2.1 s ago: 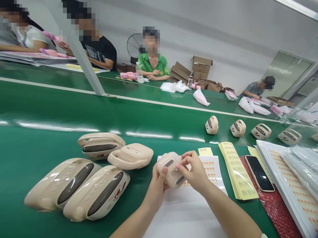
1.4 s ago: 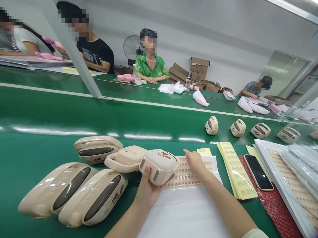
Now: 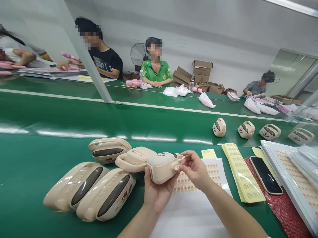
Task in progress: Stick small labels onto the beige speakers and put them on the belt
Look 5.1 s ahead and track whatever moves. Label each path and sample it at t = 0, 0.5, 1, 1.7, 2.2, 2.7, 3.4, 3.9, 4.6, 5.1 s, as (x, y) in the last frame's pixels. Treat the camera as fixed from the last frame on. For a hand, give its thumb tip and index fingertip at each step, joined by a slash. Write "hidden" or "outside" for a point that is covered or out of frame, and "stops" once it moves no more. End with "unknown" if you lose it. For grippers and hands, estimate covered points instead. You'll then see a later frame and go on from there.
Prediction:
beige speaker with handle: (163, 167) (164, 169) (166, 168) (169, 167) (168, 166) (184, 177) (184, 177) (182, 184) (203, 125) (210, 126)
beige speaker with handle: (135, 159) (135, 159) (135, 159) (135, 159) (135, 159) (135, 159) (135, 159) (135, 159) (135, 159) (150, 150)
left hand: (151, 167)/(163, 153) (153, 166)/(165, 153) (155, 168)/(164, 155) (148, 170)/(166, 156) (157, 167)/(161, 155) (181, 192)/(180, 165) (185, 196)/(181, 166) (181, 210)/(177, 166) (185, 180)/(185, 170) (185, 180)/(184, 168)
right hand: (178, 166)/(180, 156) (177, 166)/(183, 156) (178, 166)/(183, 160) (194, 164)/(189, 152) (196, 157)/(193, 151) (184, 173)/(183, 156) (186, 177)/(182, 153) (188, 166)/(186, 153) (199, 124)/(207, 113) (161, 149)/(161, 134)

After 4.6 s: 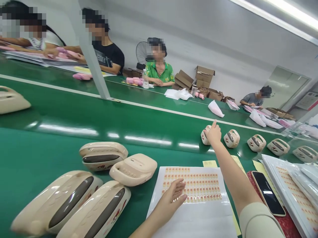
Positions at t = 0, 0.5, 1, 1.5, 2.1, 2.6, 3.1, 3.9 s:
beige speaker with handle: (207, 136) (219, 139) stops
beige speaker with handle: (135, 169) (149, 158) (166, 180) (167, 180) (174, 184) (175, 184) (177, 184) (166, 177)
left hand: (185, 195)/(185, 182) (184, 195)/(183, 179) (143, 184)/(159, 167) (154, 172)/(161, 164) (169, 179)/(166, 165) (171, 179)/(165, 165) (171, 179)/(165, 165) (158, 172)/(162, 163)
right hand: (201, 133)/(210, 122) (161, 158)/(161, 141) (192, 166)/(194, 156) (210, 162)/(211, 164) (210, 160)/(212, 163) (207, 157)/(209, 162) (181, 180)/(185, 183) (189, 174)/(182, 167)

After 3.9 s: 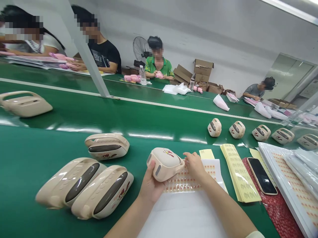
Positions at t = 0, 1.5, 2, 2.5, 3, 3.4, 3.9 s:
beige speaker with handle: (165, 163) (161, 163) (159, 163) (173, 168) (180, 174) stops
left hand: (156, 159)/(161, 152) (143, 167)/(158, 151) (140, 169)/(158, 150) (175, 183)/(167, 155) (175, 187)/(179, 162) stops
right hand: (188, 162)/(181, 156) (174, 158)/(179, 151) (182, 157)/(183, 146) (189, 153)/(190, 145) (183, 167)/(182, 156) (182, 167)/(185, 160) (180, 169)/(182, 162)

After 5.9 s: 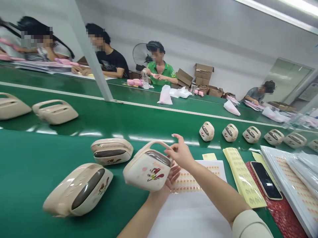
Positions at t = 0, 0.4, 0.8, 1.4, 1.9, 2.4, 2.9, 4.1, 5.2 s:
beige speaker with handle: (149, 168) (169, 172) (174, 175) (174, 173) (171, 173) (157, 165) (157, 165) (159, 170) (184, 179)
left hand: (166, 166)/(171, 159) (151, 170)/(164, 159) (158, 170)/(167, 161) (165, 166)/(167, 158) (164, 164)/(167, 158) (139, 160)/(152, 151) (142, 170)/(156, 152) (141, 172)/(155, 155) (184, 195)/(183, 165)
right hand: (164, 152)/(169, 135) (201, 153)/(201, 152) (206, 156)/(207, 158) (179, 171)/(184, 172) (178, 173)/(179, 177) (183, 166)/(177, 156) (175, 159)/(183, 148) (179, 153)/(187, 140) (186, 175)/(184, 160)

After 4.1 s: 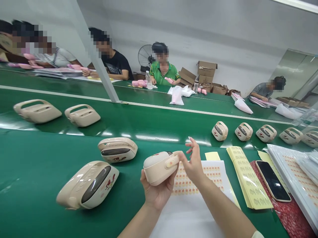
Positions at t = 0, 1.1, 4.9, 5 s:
beige speaker with handle: (160, 168) (186, 177) (216, 131) (216, 131)
beige speaker with handle: (88, 185) (88, 185) hidden (174, 180)
left hand: (144, 170)/(157, 154) (186, 193)/(185, 164) unknown
right hand: (181, 152)/(189, 138) (188, 173)/(185, 158) (265, 196)/(265, 200) (267, 196)/(265, 200)

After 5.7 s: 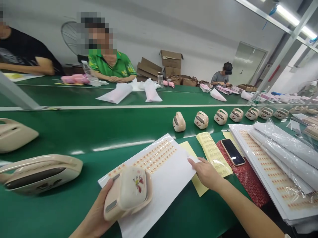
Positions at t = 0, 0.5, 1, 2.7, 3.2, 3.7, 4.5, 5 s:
beige speaker with handle: (129, 192) (149, 156) (157, 169) (140, 174) (131, 171) (87, 178) (77, 180) (74, 181)
white sheet of small orange labels: (152, 180) (141, 192) (140, 195) (140, 195) (140, 195) (148, 197) (157, 198) (156, 197)
left hand: (120, 175)/(131, 169) (137, 152)/(145, 147) (149, 165)/(152, 157) (113, 193)/(139, 165) (102, 186)/(125, 163) (48, 202)/(84, 168) (32, 206)/(74, 168) (35, 203)/(67, 169)
right hand: (196, 175)/(185, 163) (182, 206)/(185, 176) (164, 166)/(167, 167) unknown

